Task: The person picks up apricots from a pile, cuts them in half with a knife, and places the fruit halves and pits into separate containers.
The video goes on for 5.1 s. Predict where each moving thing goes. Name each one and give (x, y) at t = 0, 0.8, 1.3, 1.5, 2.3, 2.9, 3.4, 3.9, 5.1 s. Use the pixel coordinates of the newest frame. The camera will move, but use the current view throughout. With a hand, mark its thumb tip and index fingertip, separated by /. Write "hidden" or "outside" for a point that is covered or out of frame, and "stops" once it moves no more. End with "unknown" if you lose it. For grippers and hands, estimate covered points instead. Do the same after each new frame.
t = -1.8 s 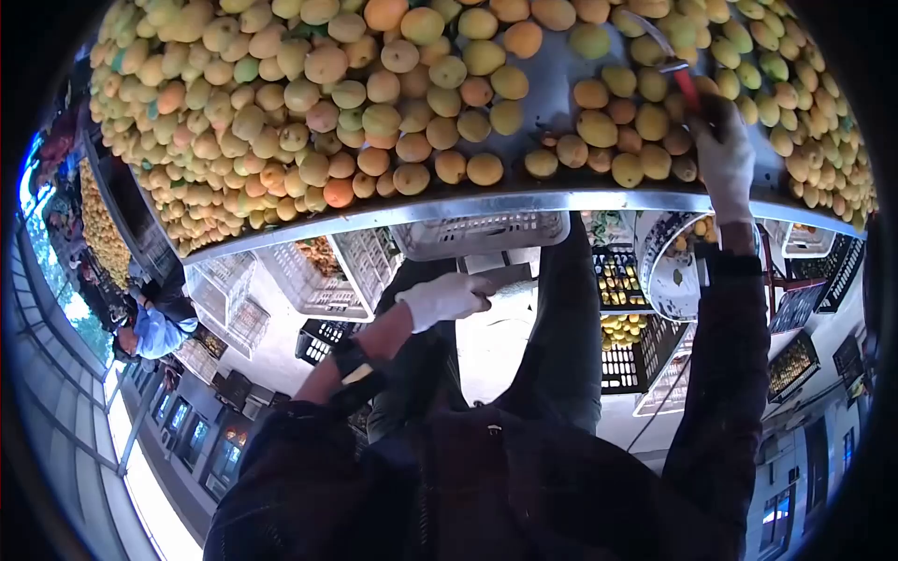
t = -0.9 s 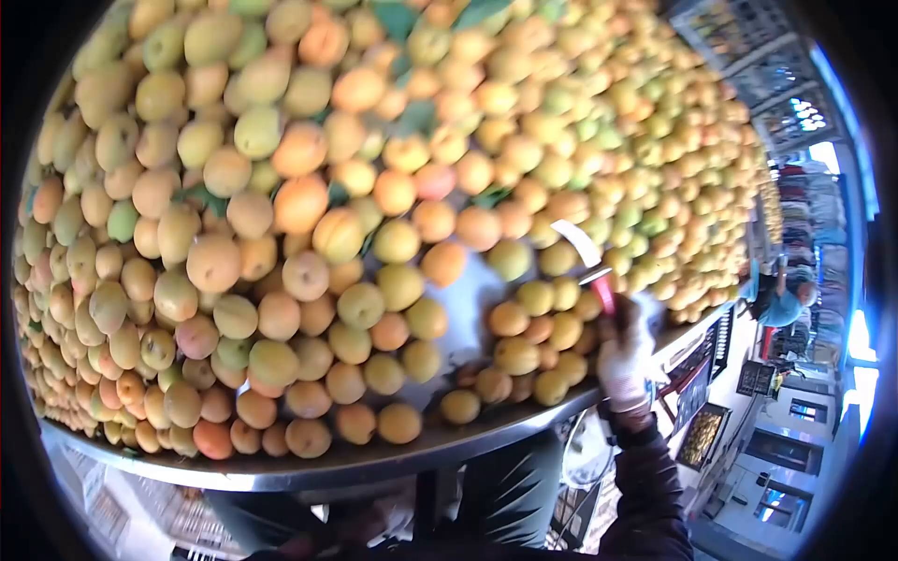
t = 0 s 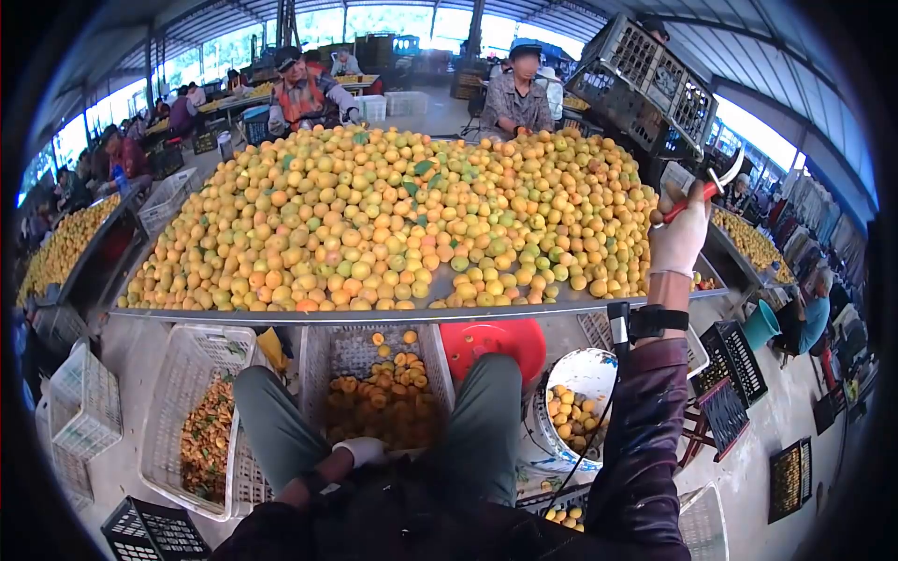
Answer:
red-handled curved knife: (706, 192) (574, 155) (507, 146) (476, 163) (456, 262) (424, 260) (412, 278) (421, 273) (408, 317)
yellow apricot: hidden hidden hidden hidden hidden (371, 257) (387, 272) (359, 279) (389, 303)
left hand: (390, 460)/(388, 452) (285, 198)/(285, 192) (451, 214)/(480, 225) (452, 248)/(470, 242) (307, 294)/(295, 277) (365, 260)/(379, 254) (367, 272)/(389, 274) (339, 278)/(369, 278) (382, 301)/(396, 293)
right hand: (699, 185)/(692, 183) (674, 88)/(678, 74) (516, 127)/(507, 128) (486, 142)/(474, 143) (453, 263)/(449, 269) (408, 265)/(413, 255) (389, 289)/(393, 266) (411, 278)/(412, 279) (403, 323)/(404, 320)

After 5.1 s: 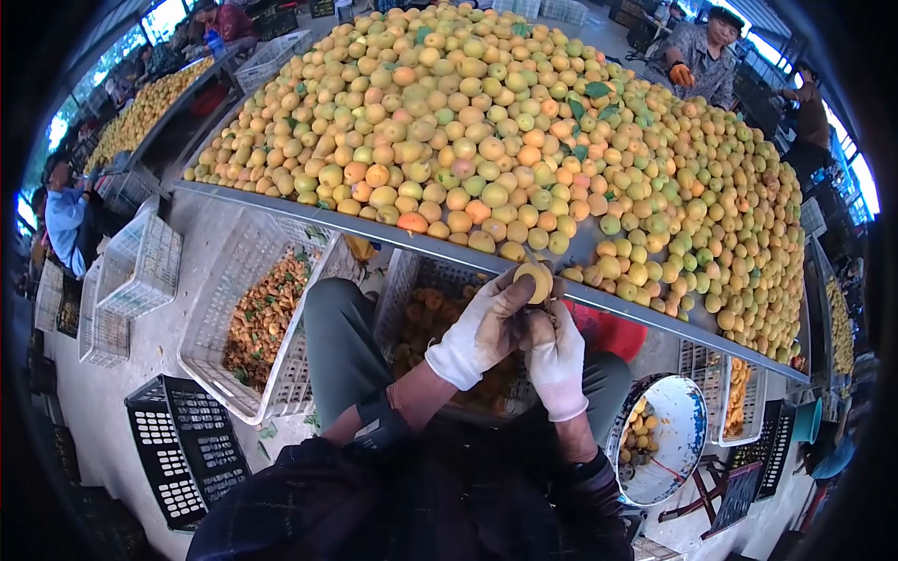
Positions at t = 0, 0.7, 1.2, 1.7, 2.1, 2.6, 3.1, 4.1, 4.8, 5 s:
red-handled curved knife: (547, 306) (563, 327) (683, 270) (639, 262) (638, 265) (618, 273) (565, 266) (610, 230) (576, 196) (602, 180)
yellow apricot: (532, 282) (538, 297) (552, 310) (545, 309) (548, 307) (529, 306) (487, 258) (532, 249) (521, 215) (519, 200)
left hand: (525, 281)/(544, 267) (542, 317)/(555, 288) (538, 277)/(567, 290) (530, 282)/(552, 295) (542, 288)/(564, 290) (524, 278)/(536, 276) (465, 236)/(495, 250) (524, 227)/(527, 238) (511, 204)/(517, 212) (515, 196)/(521, 196)
right hand: (540, 315)/(539, 303) (555, 337)/(549, 323) (699, 251)/(661, 236) (649, 246)/(628, 239) (669, 252)/(632, 247) (618, 256)/(579, 269) (540, 252)/(541, 259) (614, 201)/(603, 219) (585, 170)/(569, 177) (594, 156)/(581, 165)

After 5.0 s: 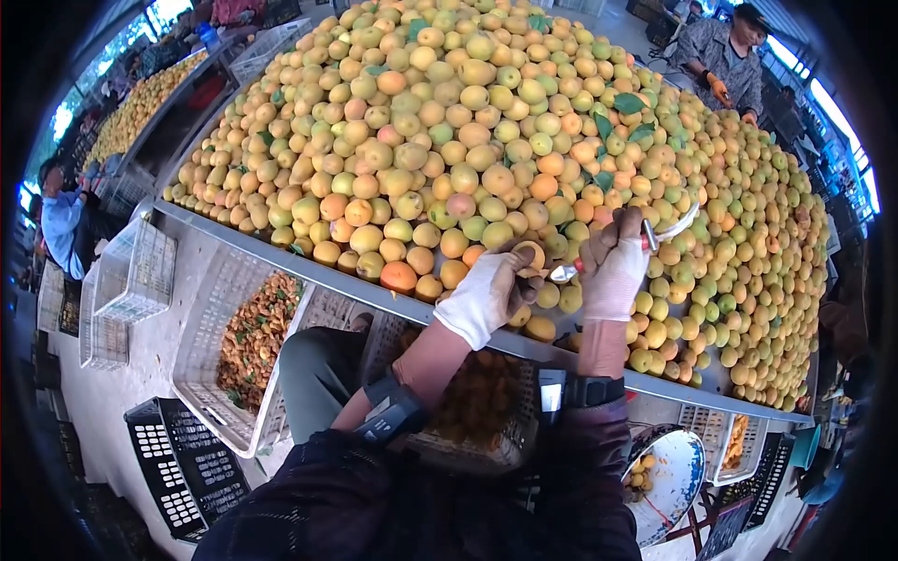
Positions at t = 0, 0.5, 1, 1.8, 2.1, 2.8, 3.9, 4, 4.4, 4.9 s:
red-handled curved knife: (634, 245) (585, 258) (558, 371) (567, 371) (582, 337) (552, 390) (556, 416) (557, 416) (606, 398) (585, 374)
yellow apricot: (528, 257) (553, 255) hidden hidden hidden hidden hidden hidden hidden hidden
orange apricot: (474, 255) (474, 255) (474, 255) (485, 261) (546, 309) (539, 336) (536, 383) (534, 383) (561, 389) (548, 353)
left hand: (523, 251)/(530, 250) (514, 265)/(517, 244) (410, 285)/(397, 264) (477, 278)/(477, 243) (535, 344)/(542, 277) (502, 324)/(553, 328) (535, 411)/(549, 368) (535, 413)/(548, 374) (550, 407)/(566, 384) (495, 321)/(533, 334)
right hand: (628, 211)/(610, 221) (556, 255)/(560, 251) (529, 382)/(535, 364) (537, 377)/(538, 363) (548, 338)/(548, 326) (533, 399)/(550, 380) (538, 422)/(528, 409) (536, 426)/(524, 415) (547, 417)/(558, 371) (600, 360)/(566, 339)

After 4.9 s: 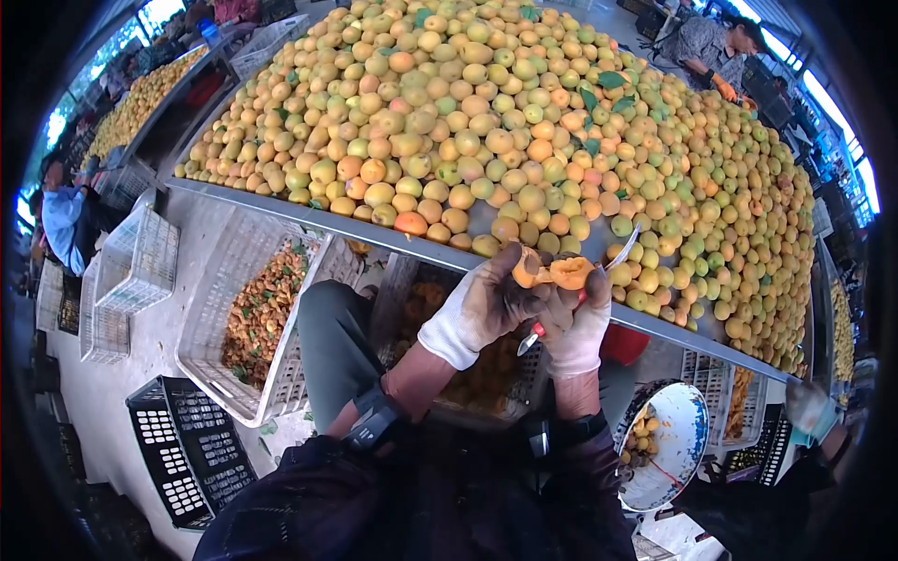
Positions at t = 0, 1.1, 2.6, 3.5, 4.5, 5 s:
red-handled curved knife: (586, 288) (615, 287) (622, 329) (609, 290) (586, 326) (610, 332)
orange apricot: (551, 271) (476, 283) (559, 325) hidden hidden hidden
yellow-orange apricot: hidden hidden hidden (547, 239) (556, 330) (548, 298)
left hand: (503, 242)/(537, 256) (455, 251)/(493, 273) (543, 319)/(564, 305) (545, 264)/(557, 222) (554, 320)/(569, 304) (531, 292)/(547, 285)
right hand: (598, 272)/(566, 258) (574, 293)/(576, 290) (596, 329)/(586, 331) (584, 290)/(578, 292) (565, 345)/(570, 303) (592, 338)/(588, 314)

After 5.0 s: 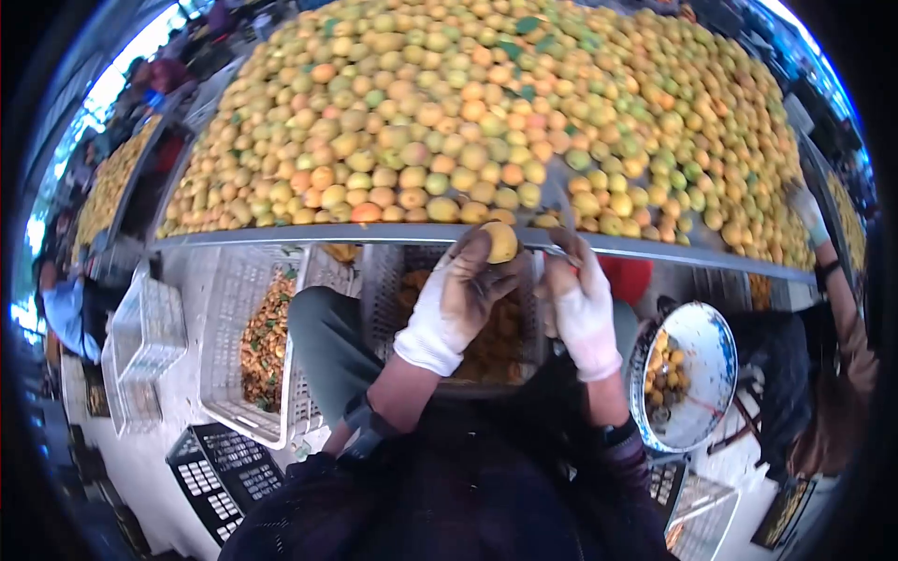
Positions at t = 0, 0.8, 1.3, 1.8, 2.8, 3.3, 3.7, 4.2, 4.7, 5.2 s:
red-handled curved knife: (570, 257) (508, 280) (522, 290) (534, 289) (592, 197) (573, 224) (560, 214) (563, 211) (530, 179) (567, 223)
yellow-orange apricot: (497, 241) (483, 247) (496, 266) (498, 261) (507, 277) (495, 269) (461, 237) (492, 261) (476, 203) (491, 281)
left hand: (475, 238)/(495, 230) (462, 250)/(479, 231) (495, 283)/(506, 259) (490, 282)/(507, 250) (481, 247)/(508, 260) (491, 258)/(502, 242) (441, 220)/(457, 224) (469, 242)/(480, 245) (475, 216)/(474, 179) (473, 172)/(475, 136)
right hand: (548, 266)/(543, 246) (494, 292)/(498, 279) (505, 301)/(498, 302) (514, 308)/(509, 307) (595, 181)/(562, 174) (583, 186)/(547, 177) (529, 192)/(512, 196) (536, 179)/(521, 181) (503, 179)/(500, 180) (532, 232)/(534, 218)

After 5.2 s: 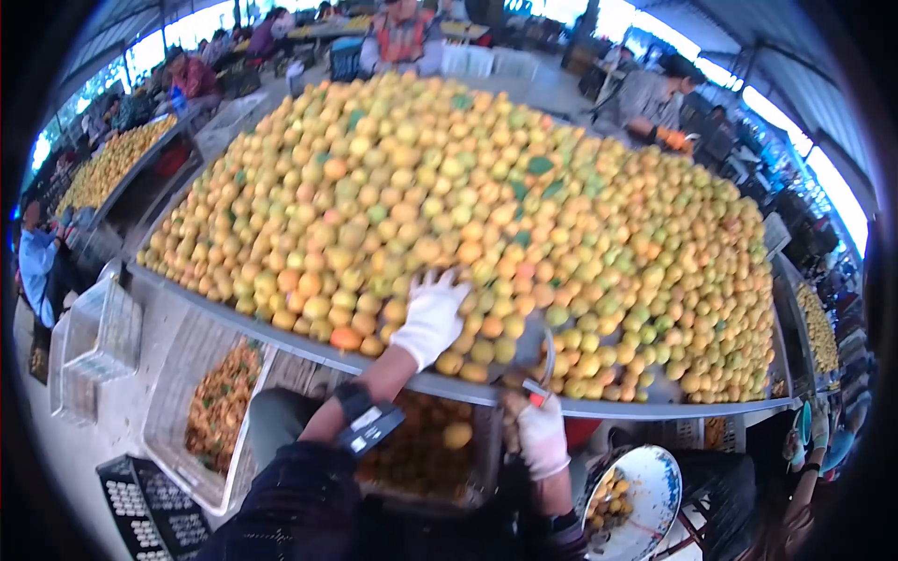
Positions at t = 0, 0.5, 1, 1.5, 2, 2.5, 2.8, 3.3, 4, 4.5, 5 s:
red-handled curved knife: (537, 393) (529, 405) (500, 450) (505, 460) (499, 465) (513, 477) (506, 475) (604, 453) (561, 401) (548, 377) (516, 394)
yellow-green apricot: hidden (500, 387) (471, 423) (482, 445) (481, 449) (490, 459) (490, 452) (482, 453) (491, 443) (474, 416) (446, 364)
left hand: (457, 318)/(466, 284) (489, 405)/(500, 366) (442, 429)/(478, 398) (463, 447)/(490, 423) (475, 457)/(490, 429) (482, 478)/(506, 443) (477, 459)/(502, 425) (473, 443)/(497, 433) (475, 419)/(499, 421) (469, 396)/(477, 386) (426, 344)/(446, 345)
right hand: (504, 398)/(507, 382) (480, 413)/(507, 366) (492, 464)/(500, 438) (494, 472)/(497, 444) (489, 472)/(492, 450) (497, 482)/(488, 472) (496, 479)/(487, 469) (627, 438)/(585, 433) (581, 383)/(553, 367) (552, 347)/(524, 344) (494, 371)/(481, 377)

